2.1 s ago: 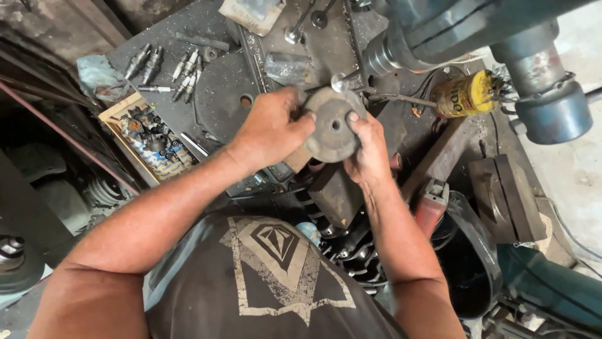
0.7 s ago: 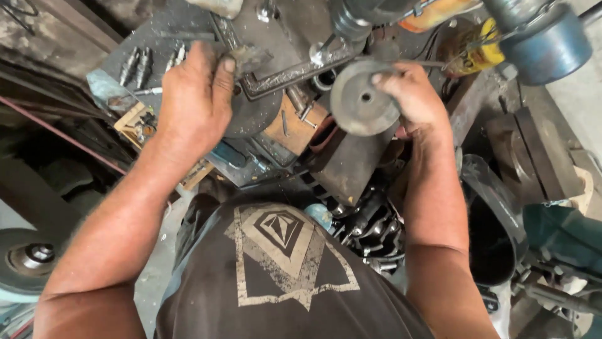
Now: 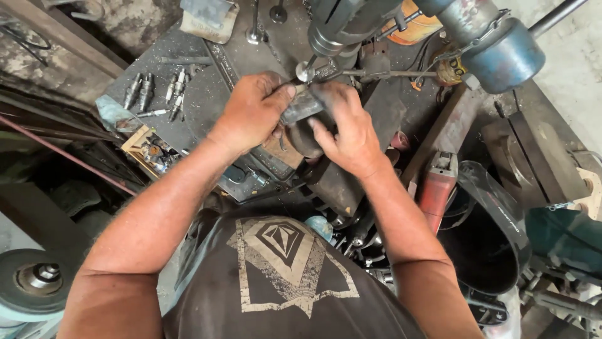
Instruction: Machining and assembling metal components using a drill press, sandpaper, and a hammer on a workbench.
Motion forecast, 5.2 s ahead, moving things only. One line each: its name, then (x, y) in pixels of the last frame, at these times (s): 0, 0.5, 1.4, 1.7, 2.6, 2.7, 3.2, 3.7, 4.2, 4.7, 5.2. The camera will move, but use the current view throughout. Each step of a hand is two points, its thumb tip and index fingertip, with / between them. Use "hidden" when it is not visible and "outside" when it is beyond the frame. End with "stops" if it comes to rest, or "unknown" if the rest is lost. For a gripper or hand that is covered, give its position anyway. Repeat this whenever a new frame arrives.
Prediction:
folded gray sandpaper piece: (301, 105) (301, 88) (304, 88) (302, 87) (306, 98) (305, 99) (299, 88) (313, 100) (300, 93) (303, 101) (301, 88)
left hand: (289, 90)/(292, 101) (297, 85)/(284, 96) (295, 81)/(295, 90) (290, 73)/(298, 78) (351, 47)/(336, 48) (351, 44)/(338, 40) (283, 84)/(281, 72) (294, 96)/(294, 92) (295, 81)/(292, 89) (296, 98)/(288, 107) (290, 81)/(295, 83)
right hand: (313, 118)/(318, 92) (315, 80)/(314, 99) (315, 82)/(312, 85) (319, 86)/(310, 76) (312, 87)/(315, 88) (311, 89)/(314, 87) (317, 87)/(309, 81) (326, 93)/(322, 87) (306, 76)/(307, 84) (309, 91)/(309, 95) (314, 81)/(313, 81)

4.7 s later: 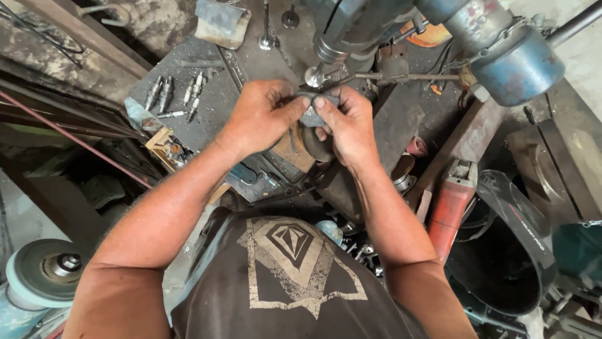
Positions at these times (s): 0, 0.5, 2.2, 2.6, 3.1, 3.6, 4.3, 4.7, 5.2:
folded gray sandpaper piece: (312, 107) (310, 95) (271, 77) stops
engine valve with shiny head: (315, 75) (315, 75) (315, 75) (314, 78) (313, 82) (311, 68) (304, 29) (304, 29) hidden
engine valve with dark head: (290, 18) (290, 18) (290, 18) hidden hidden hidden (284, 20) (291, 58) (299, 98)
metal drill chuck: (330, 50) (330, 50) (330, 50) (328, 46) (327, 43) (326, 41) stops
left hand: (305, 104)/(296, 113) (299, 88)/(303, 89) (265, 21)/(262, 6) (367, 44)/(347, 26) (360, 60)/(346, 37) (291, 53)/(318, 3) outside (226, 20)/(219, 23) (309, 81)/(297, 78)
right hand: (318, 97)/(319, 101) (323, 88)/(322, 87) unknown

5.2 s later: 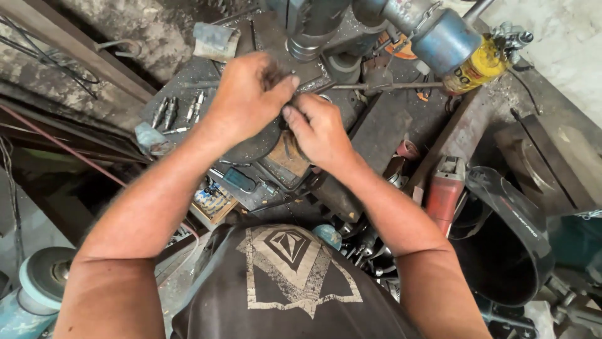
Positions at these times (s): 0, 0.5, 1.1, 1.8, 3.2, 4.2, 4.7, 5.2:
metal drill chuck: (303, 47) (301, 48) (303, 49) (294, 46) hidden (305, 39) (311, 27) (312, 32)
left hand: (291, 83)/(280, 81) (323, 60)/(311, 18) (295, 65)/(312, 33) (316, 62)/(301, 32) unknown
right hand: (288, 110)/(297, 123) (297, 87)/(303, 93) (293, 69)/(295, 70) (295, 71)/(294, 72) (317, 146)/(326, 133) (433, 25)/(458, 13) outside (324, 125)/(345, 127)

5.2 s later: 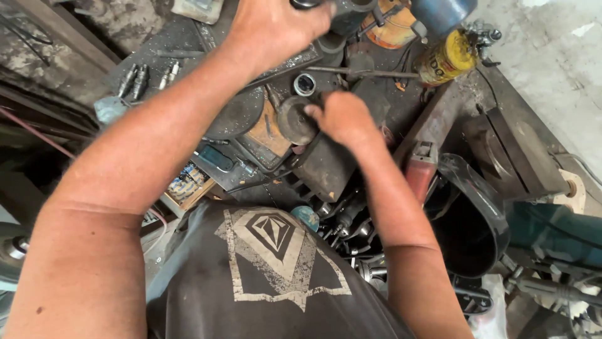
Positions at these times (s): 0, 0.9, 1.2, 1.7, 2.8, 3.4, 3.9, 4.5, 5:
round gray grinding wheel: (298, 121) (292, 126) (299, 100) (296, 84) (295, 87) (293, 85) (290, 88) stops
right hand: (305, 109)/(326, 112) (309, 118)/(318, 113) (326, 84)/(327, 84) (312, 67)/(320, 68) (315, 72)/(321, 72) (313, 67)/(319, 70) (309, 70)/(314, 71) (308, 74)/(311, 76) (314, 71)/(315, 71)

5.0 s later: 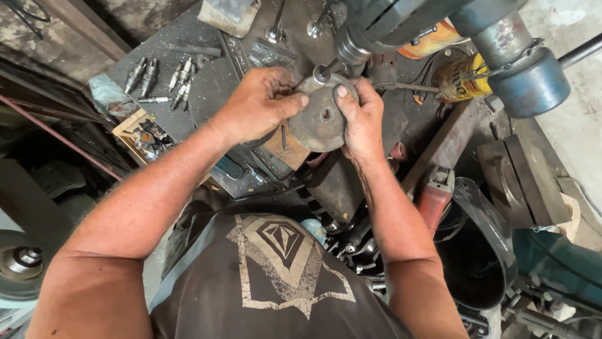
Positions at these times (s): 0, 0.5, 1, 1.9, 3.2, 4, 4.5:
round gray grinding wheel: (325, 114) (321, 119) (331, 112) (320, 143) stops
folded gray sandpaper piece: (273, 54) (273, 54) (273, 54) (281, 68) (316, 95) stops
left hand: (300, 103)/(304, 94) (303, 109)/(303, 105) (306, 103)/(307, 96) (262, 68)/(264, 76) (303, 83)/(308, 84) (310, 82)/(308, 91) (309, 83)/(303, 95)
right hand: (344, 88)/(344, 88) (335, 95)/(340, 100) (340, 91)/(346, 89) (318, 128)/(331, 129) (331, 90)/(326, 86) (327, 90)/(323, 94) (327, 85)/(324, 92)

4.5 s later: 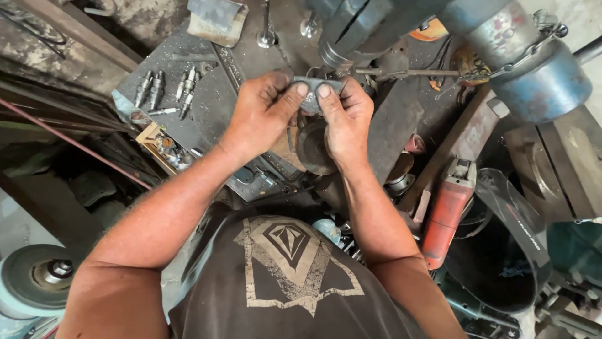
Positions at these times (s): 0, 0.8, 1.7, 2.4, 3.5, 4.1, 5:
folded gray sandpaper piece: (313, 95) (325, 98) (329, 94) (327, 92) (318, 88) (314, 92) (337, 84)
left hand: (305, 86)/(301, 99) (311, 89)/(299, 113) (312, 88)/(311, 108) (314, 85)/(303, 108) (302, 84)/(306, 92) (297, 83)/(298, 95) (337, 101)/(309, 124)
right hand: (325, 86)/(323, 93) (325, 81)/(329, 90) (332, 80)/(334, 84) (329, 75)/(333, 83) (330, 79)/(327, 80) (330, 94)/(325, 87) (336, 69)/(335, 72)

